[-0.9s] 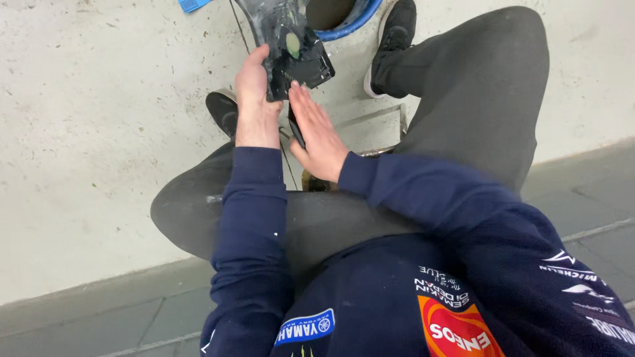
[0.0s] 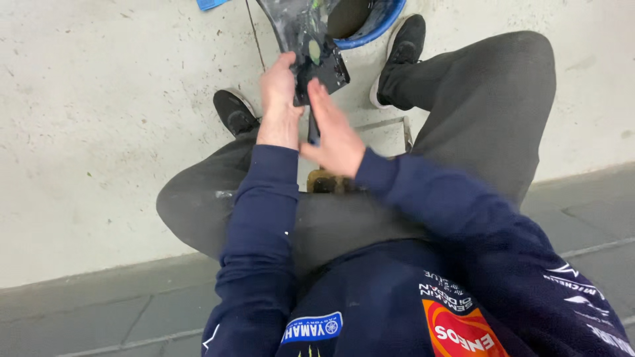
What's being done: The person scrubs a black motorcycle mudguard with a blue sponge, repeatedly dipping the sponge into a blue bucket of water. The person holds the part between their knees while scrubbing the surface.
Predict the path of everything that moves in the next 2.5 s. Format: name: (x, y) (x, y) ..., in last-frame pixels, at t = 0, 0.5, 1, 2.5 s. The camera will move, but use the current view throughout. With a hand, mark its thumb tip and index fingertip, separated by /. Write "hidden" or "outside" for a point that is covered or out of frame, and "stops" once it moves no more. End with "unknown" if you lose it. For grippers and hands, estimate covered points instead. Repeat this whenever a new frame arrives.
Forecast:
dark sanding sponge block: (315, 119) (310, 112) (309, 135) (309, 133)
right hand: (292, 141)/(312, 82) (295, 138)/(310, 76) (293, 157)/(306, 97) (292, 153)/(305, 95)

